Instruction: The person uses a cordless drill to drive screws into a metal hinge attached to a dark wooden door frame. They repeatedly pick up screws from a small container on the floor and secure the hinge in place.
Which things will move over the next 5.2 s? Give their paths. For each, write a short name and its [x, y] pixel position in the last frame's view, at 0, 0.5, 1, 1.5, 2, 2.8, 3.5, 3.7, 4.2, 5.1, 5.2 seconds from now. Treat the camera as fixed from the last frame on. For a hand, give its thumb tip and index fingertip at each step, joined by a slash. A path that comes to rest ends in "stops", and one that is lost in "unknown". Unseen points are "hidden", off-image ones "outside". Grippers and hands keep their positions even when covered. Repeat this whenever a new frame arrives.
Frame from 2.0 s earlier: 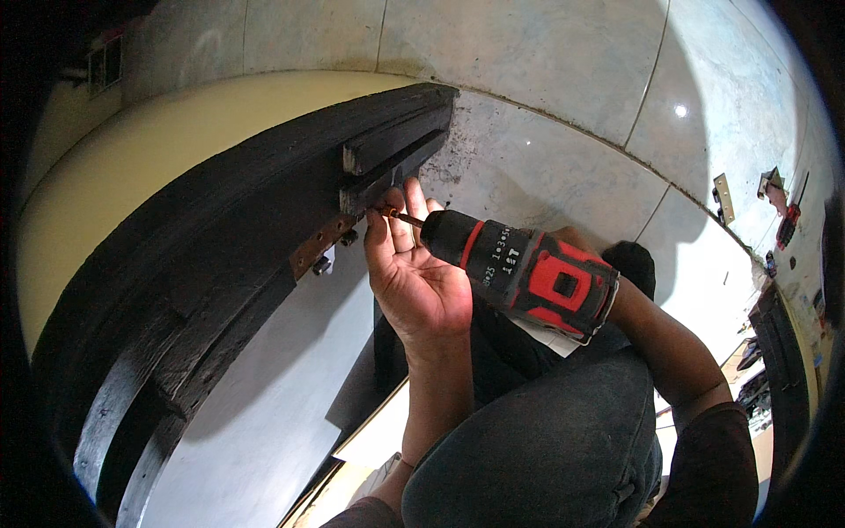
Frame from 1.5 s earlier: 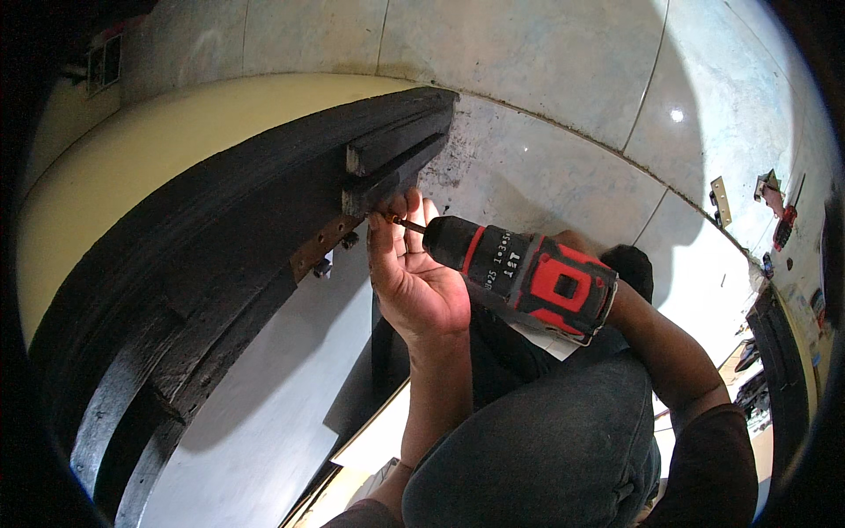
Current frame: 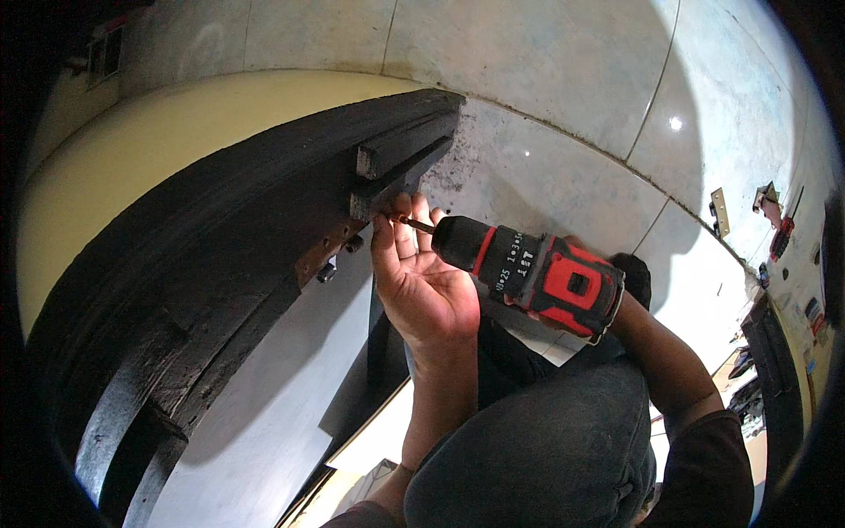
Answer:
left hand: [378, 224]/[403, 203] [376, 225]/[401, 204] [376, 223]/[400, 199] [376, 226]/[403, 199] [378, 227]/[391, 201] [393, 240]/[400, 206] [402, 253]/[423, 229] [423, 263]/[447, 257] [514, 313]/[467, 273] [543, 329]/[494, 274] [544, 328]/[494, 273]
right hand: [533, 326]/[509, 284] [534, 329]/[515, 286] [523, 315]/[510, 281] [525, 321]/[506, 282] [519, 291]/[509, 267] [521, 317]/[503, 284] [521, 317]/[502, 278] [522, 315]/[506, 260] [517, 316]/[500, 281] [520, 335]/[500, 292] [520, 328]/[500, 293]

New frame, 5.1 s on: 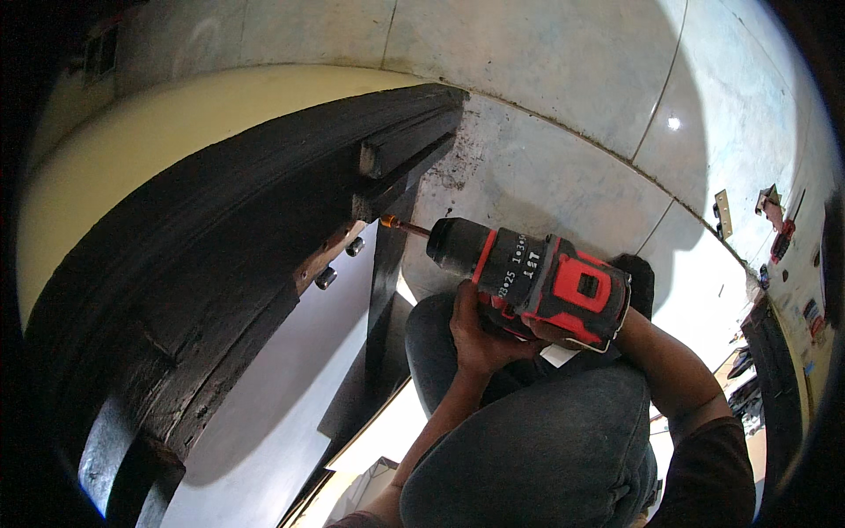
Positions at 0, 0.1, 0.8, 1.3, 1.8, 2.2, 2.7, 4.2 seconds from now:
red and black cordless drill: [533, 279] [534, 274] [519, 268] [589, 279] [754, 97] [741, 81] [751, 87] [771, 105]
left hand: [547, 332]/[496, 275] [547, 331]/[497, 275] [536, 331]/[490, 277] [506, 302]/[462, 262] [378, 217]/[345, 226] [383, 217]/[346, 226] [356, 214]/[359, 226] [343, 250]/[349, 232]
right hand: [525, 339]/[504, 295] [524, 331]/[504, 295] [509, 326]/[490, 292] [568, 311]/[565, 261] [716, 97]/[716, 85] [705, 91]/[705, 74] [706, 72]/[720, 48] [363, 207]/[369, 228]

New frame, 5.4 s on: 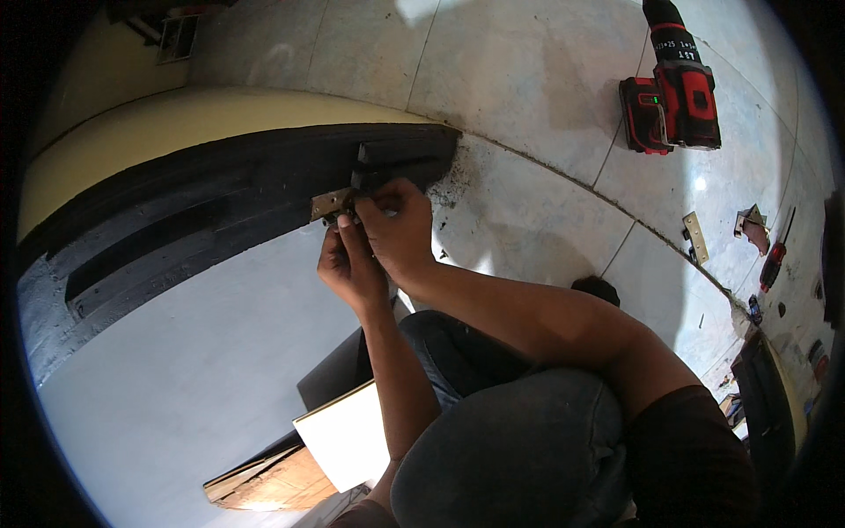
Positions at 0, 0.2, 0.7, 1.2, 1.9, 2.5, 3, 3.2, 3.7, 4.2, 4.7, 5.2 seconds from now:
red and black cordless drill: [677, 92] [677, 92] [677, 92] [677, 92] [677, 92] [672, 85] [672, 74] [618, 179] [478, 241] [471, 239] [471, 246] [476, 244]
left hand: [343, 218]/[365, 224] [343, 214]/[363, 217] [350, 212]/[359, 213] [347, 209]/[359, 210] [355, 209]/[364, 211] [375, 194]/[371, 206] [375, 197]/[381, 205] [374, 195]/[382, 201] [385, 208]/[409, 190] [378, 204]/[389, 189] [373, 197]/[385, 191] [369, 197]/[381, 183]
right hand: [369, 193]/[371, 203] [369, 192]/[372, 200] [365, 200]/[374, 194] [370, 202]/[377, 195] [374, 204]/[382, 198] [655, 133]/[708, 109] [647, 88]/[652, 73] [591, 208]/[594, 192] [474, 282]/[469, 267] [466, 276]/[462, 265] [475, 294]/[460, 268] [481, 289]/[464, 269]

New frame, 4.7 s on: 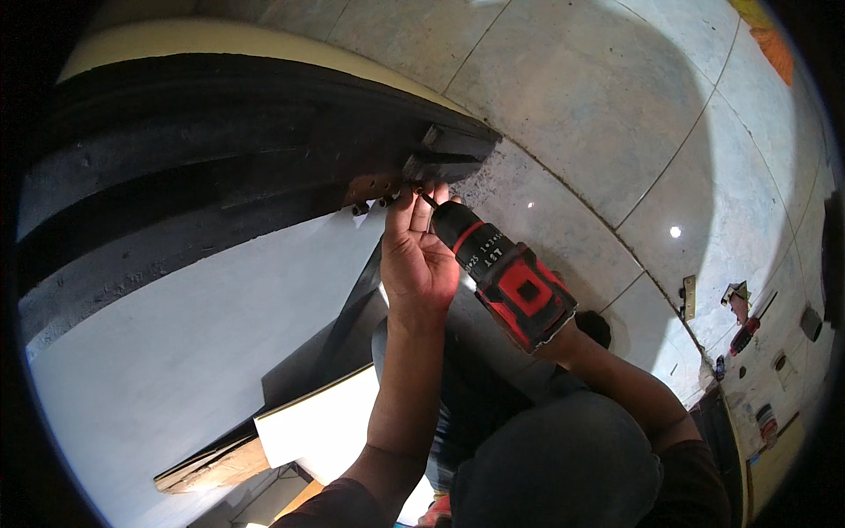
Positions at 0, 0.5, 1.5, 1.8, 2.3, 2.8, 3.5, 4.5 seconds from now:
red and black cordless drill: [507, 275] [511, 274] [512, 275] [509, 276] [509, 274] [503, 276] [512, 266] [514, 259]
right hand: [489, 320]/[484, 293] [495, 316]/[486, 294] [488, 321]/[488, 292] [486, 320]/[486, 290] [491, 313]/[486, 291] [486, 314]/[486, 289] [487, 313]/[486, 287] [484, 300]/[483, 289]

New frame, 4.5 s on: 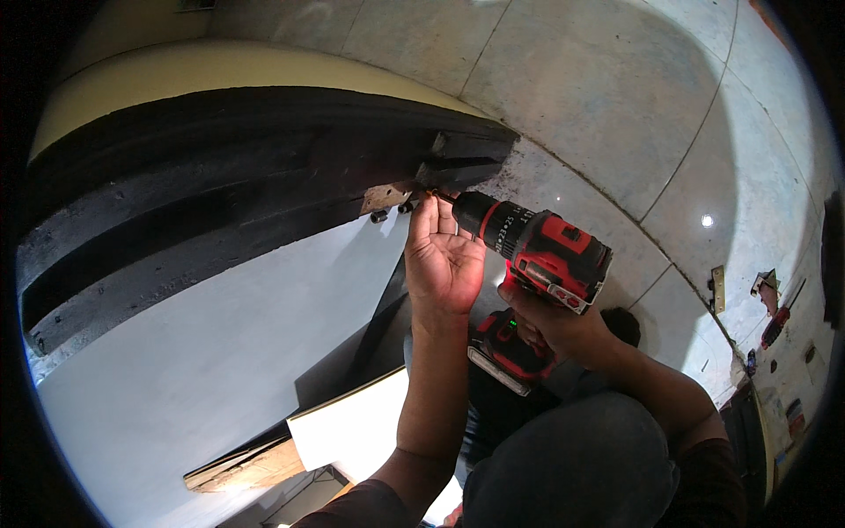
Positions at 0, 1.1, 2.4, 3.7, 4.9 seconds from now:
red and black cordless drill: [535, 257] [511, 273] [517, 274] [517, 270] [515, 261]
left hand: [426, 199]/[435, 183] [418, 197]/[438, 195] [442, 295]/[527, 225] [500, 299]/[525, 238] [496, 283]/[525, 232]
right hand: [506, 300]/[506, 289] [509, 311]/[517, 263] [509, 315]/[508, 262] [508, 318]/[504, 266] [509, 309]/[508, 258]

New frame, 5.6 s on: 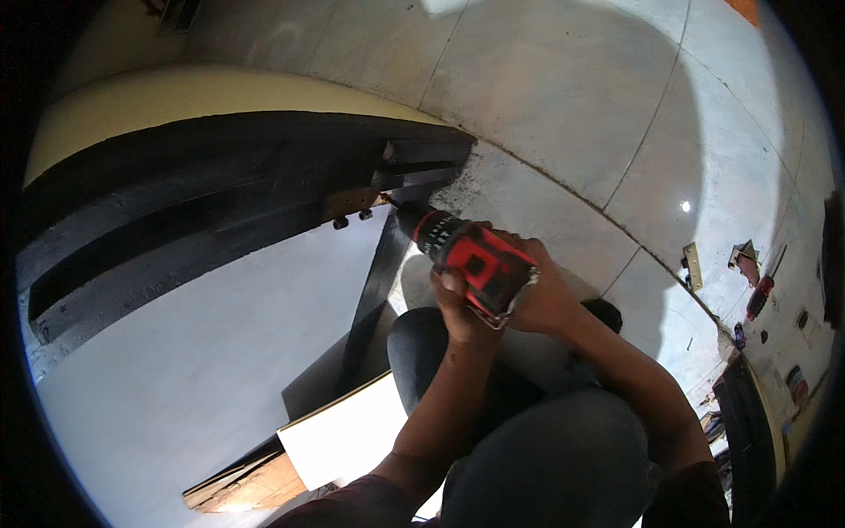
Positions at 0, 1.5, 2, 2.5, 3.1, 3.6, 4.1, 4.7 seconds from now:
red and black cordless drill: [469, 259] [470, 259] [476, 269] [476, 255] [479, 263] [477, 258] [482, 261] [478, 245]
left hand: [438, 277]/[473, 228] [433, 285]/[474, 229] [450, 303]/[473, 236] [437, 278]/[471, 223] [446, 292]/[479, 231] [439, 286]/[475, 229] [442, 293]/[472, 234] [416, 269]/[459, 203]
right hand: [474, 296]/[475, 247] [470, 297]/[470, 251] [471, 302]/[473, 251] [471, 300]/[471, 249] [479, 298]/[479, 240] [474, 306]/[473, 246] [475, 300]/[473, 244] [482, 267]/[474, 205]

